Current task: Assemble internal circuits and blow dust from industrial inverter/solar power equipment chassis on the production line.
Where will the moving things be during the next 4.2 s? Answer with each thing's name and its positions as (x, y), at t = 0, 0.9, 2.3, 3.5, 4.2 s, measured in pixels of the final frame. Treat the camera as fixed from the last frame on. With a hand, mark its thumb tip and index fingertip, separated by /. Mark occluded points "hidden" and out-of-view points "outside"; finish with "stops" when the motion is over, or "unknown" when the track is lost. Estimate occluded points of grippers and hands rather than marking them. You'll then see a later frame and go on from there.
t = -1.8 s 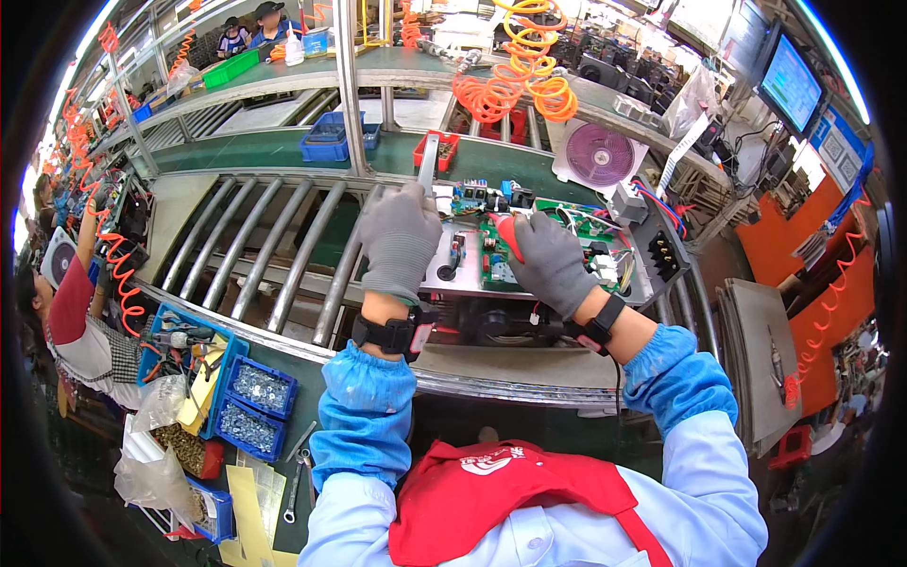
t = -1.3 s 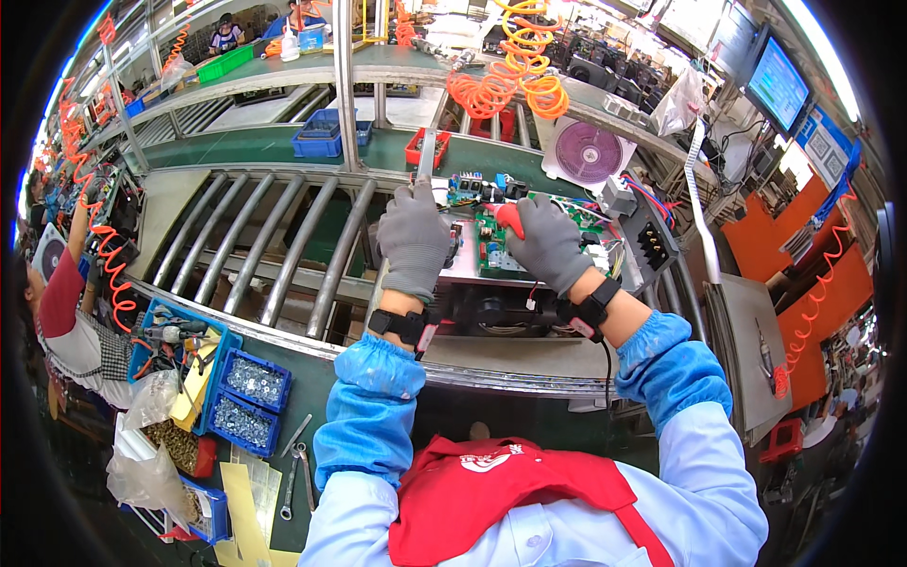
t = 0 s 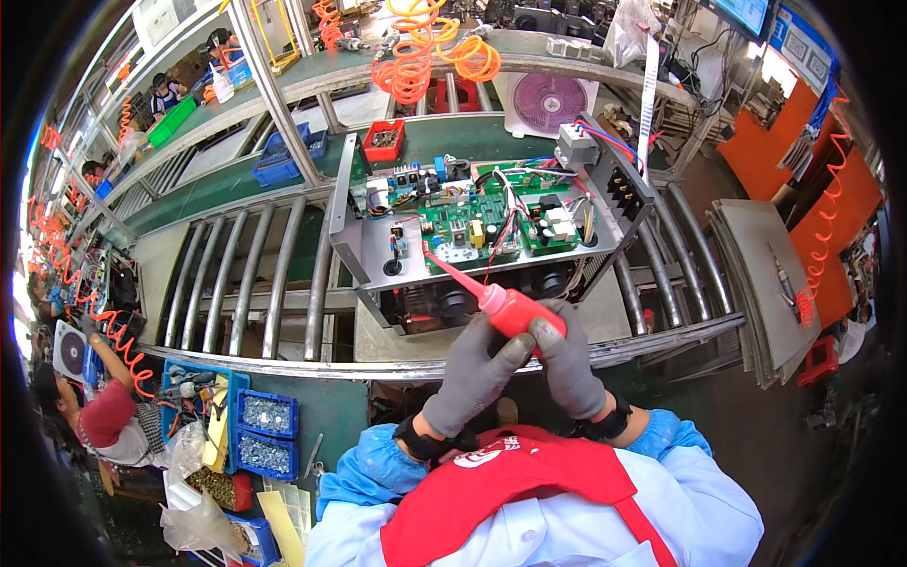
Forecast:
red glue squeeze bottle: (513, 310) (498, 333) (509, 332) (531, 325) (591, 265)
open metal inverter chassis with circuit boards: (485, 230) (485, 230) (485, 230) (485, 230) (463, 234)
left hand: (527, 346)/(521, 327) (496, 335)/(499, 351) (503, 329)/(506, 347) (540, 336)/(537, 339) (352, 210)/(331, 200)
right hand: (540, 319)/(535, 307) (508, 334)/(497, 353) (521, 329)/(508, 344) (545, 337)/(537, 337) (594, 280)/(602, 256)

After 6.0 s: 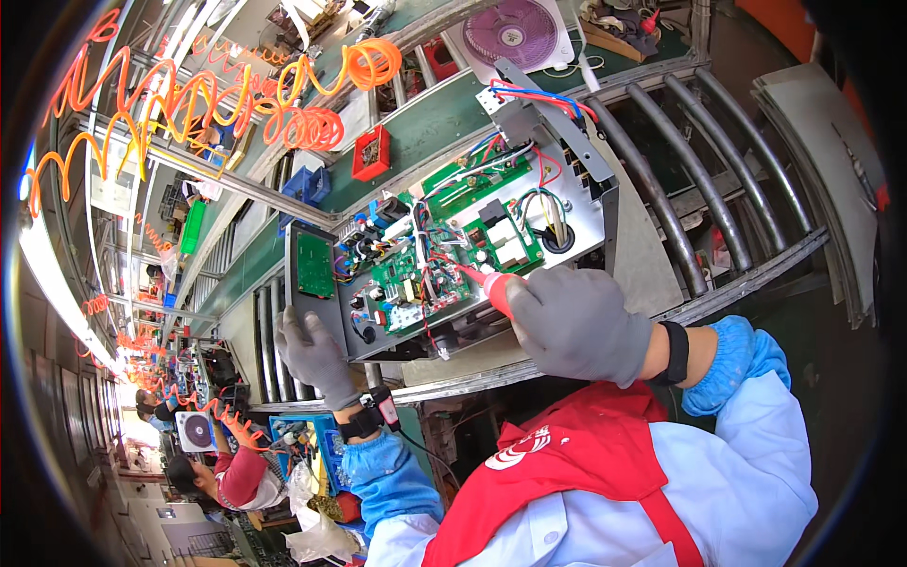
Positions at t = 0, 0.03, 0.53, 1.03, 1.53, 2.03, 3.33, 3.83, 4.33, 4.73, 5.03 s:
red glue squeeze bottle: (503, 292) (501, 292) (520, 291) (483, 184) (456, 214) (448, 224) (439, 222) (435, 232) (429, 218) (428, 216) (439, 161)
open metal inverter chassis with circuit boards: (448, 247) (448, 247) (447, 250) (450, 255) (449, 267) (443, 265) (446, 259) (446, 255) stops
right hand: (522, 316)/(521, 292) (521, 316)/(520, 292) (534, 309)/(537, 272) (509, 189)/(479, 148) (476, 205)/(464, 184) (465, 217)/(456, 199) (460, 211)/(447, 194) (454, 224)/(443, 202) (444, 210)/(437, 188) (440, 210)/(440, 184) (440, 146)/(445, 134)

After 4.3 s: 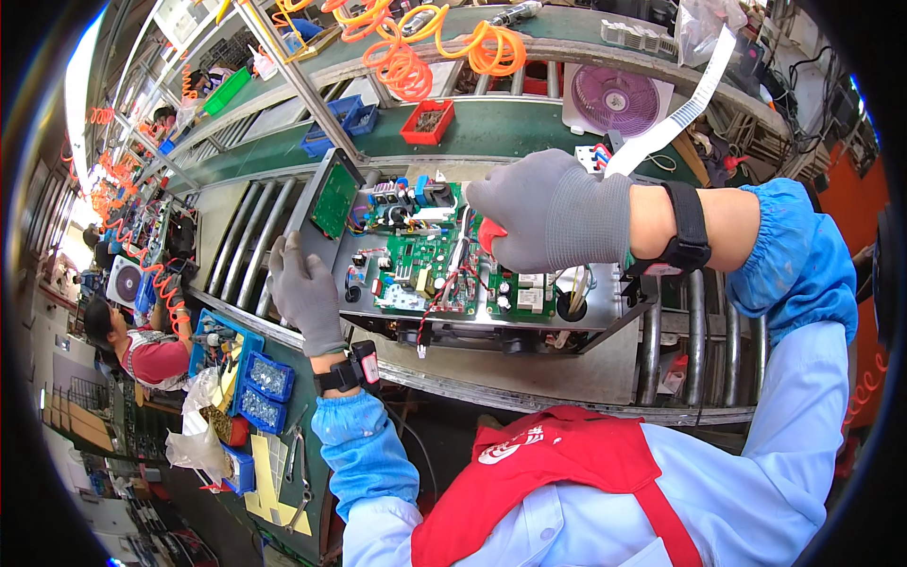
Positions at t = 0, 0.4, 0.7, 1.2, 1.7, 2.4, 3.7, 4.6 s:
red glue squeeze bottle: (490, 234) (489, 232) (529, 192) (609, 159) (500, 347) (467, 339) (618, 354) (608, 348)
open metal inverter chassis with circuit boards: (461, 258) (461, 258) (467, 260) (469, 258) (455, 271) (401, 278) (459, 262) (460, 250)
left hand: (307, 260)/(294, 232) (307, 260)/(293, 232) (307, 260)/(295, 233) (296, 259)/(291, 235) (294, 263)/(299, 230) (301, 259)/(304, 232) (298, 265)/(299, 236) (284, 251)/(285, 237)
right hand: (509, 237)/(511, 212) (506, 235)/(514, 210) (544, 183)/(544, 169) (636, 166)/(622, 133) (510, 363)/(505, 331) (476, 349)/(468, 325) (617, 362)/(649, 349) (605, 357)/(630, 348)

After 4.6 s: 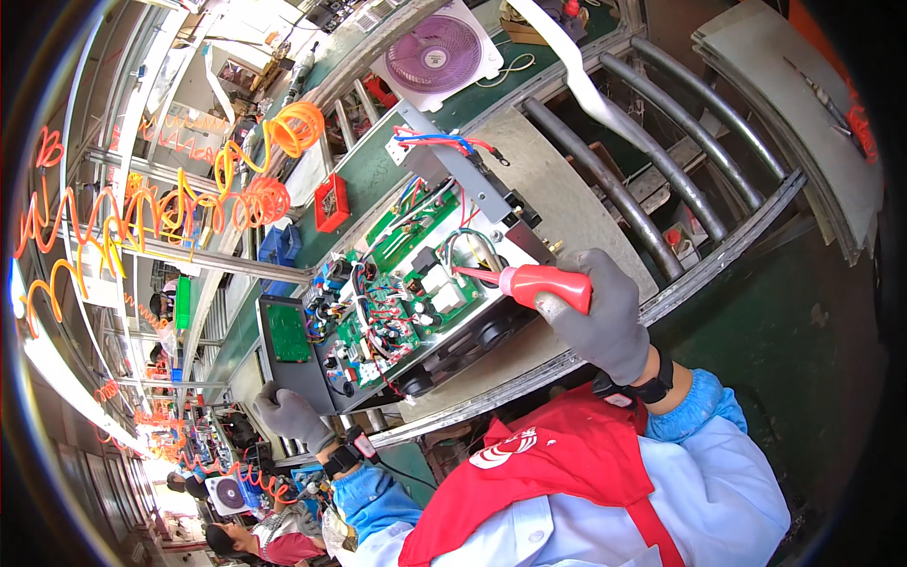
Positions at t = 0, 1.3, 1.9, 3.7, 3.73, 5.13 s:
red glue squeeze bottle: (540, 286) (523, 278) (521, 275) (493, 206) (502, 210) (438, 315)
left hand: (280, 395)/(274, 385) (276, 398)/(270, 386) (282, 400)/(276, 390) (338, 404)/(354, 402) (339, 405)/(355, 402) (332, 414)/(352, 417)
right hand: (545, 296)/(563, 268) (524, 295)/(544, 265) (525, 292)/(542, 260) (502, 192)/(505, 158) (507, 194)/(511, 161) (457, 326)/(430, 294)

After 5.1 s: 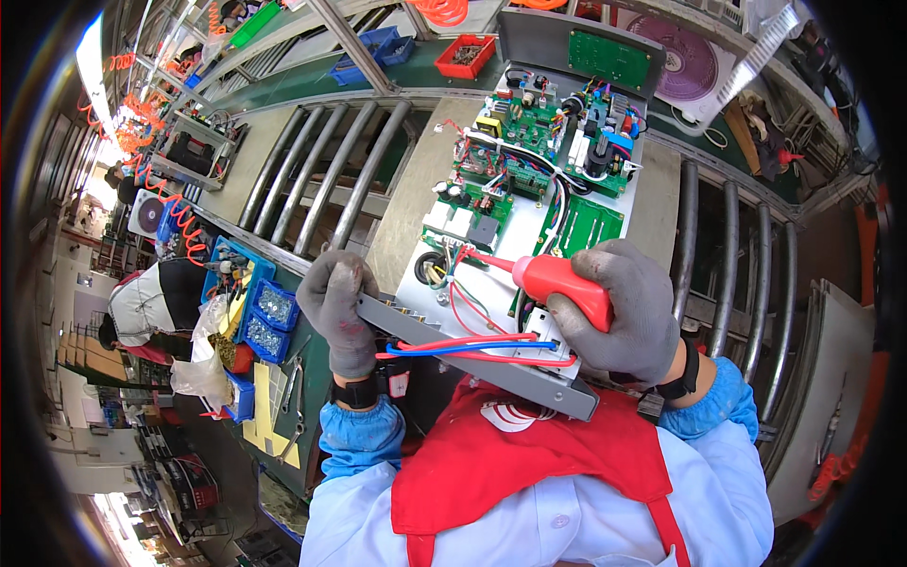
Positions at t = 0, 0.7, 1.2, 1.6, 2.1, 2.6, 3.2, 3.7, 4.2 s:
red glue squeeze bottle: (558, 285) (554, 273) (590, 265) (674, 304) (628, 301) (625, 298) (659, 274) (662, 172) (673, 243)
open metal inverter chassis with circuit boards: (522, 220) (520, 216) (525, 213) (552, 217) (554, 215) (553, 214) (543, 205) (481, 175) (492, 173)
left hand: (343, 258)/(357, 274) (344, 260)/(359, 268) (341, 264)/(360, 262) (323, 263)/(341, 279) (321, 261)/(331, 289) (321, 260)/(328, 290) (320, 261)/(330, 290) (301, 124)/(309, 141) (229, 235)/(248, 226)
right hand: (558, 305)/(577, 266) (556, 288)/(569, 246) (587, 293)/(607, 246) (678, 320)/(697, 283) (627, 316)/(646, 286) (623, 314)/(642, 283) (668, 280)/(676, 254) (701, 172)/(682, 168) (695, 240)/(702, 227)

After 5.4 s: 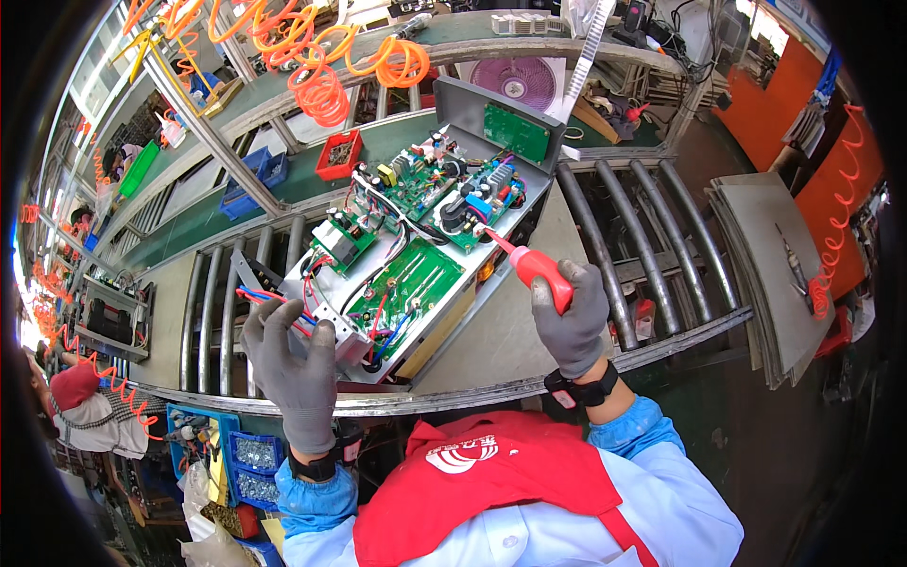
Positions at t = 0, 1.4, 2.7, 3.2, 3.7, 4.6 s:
red glue squeeze bottle: (539, 274) (571, 223) (487, 185) (479, 189) (481, 186) (489, 183)
open metal inverter chassis with circuit boards: (405, 241) (423, 229) (402, 231) (400, 230) (401, 229) hidden
right hand: (539, 281)/(561, 267) (570, 228)/(590, 213) (486, 189)/(496, 168) (478, 195)/(485, 177) (481, 190)/(489, 175) (491, 188)/(497, 171)

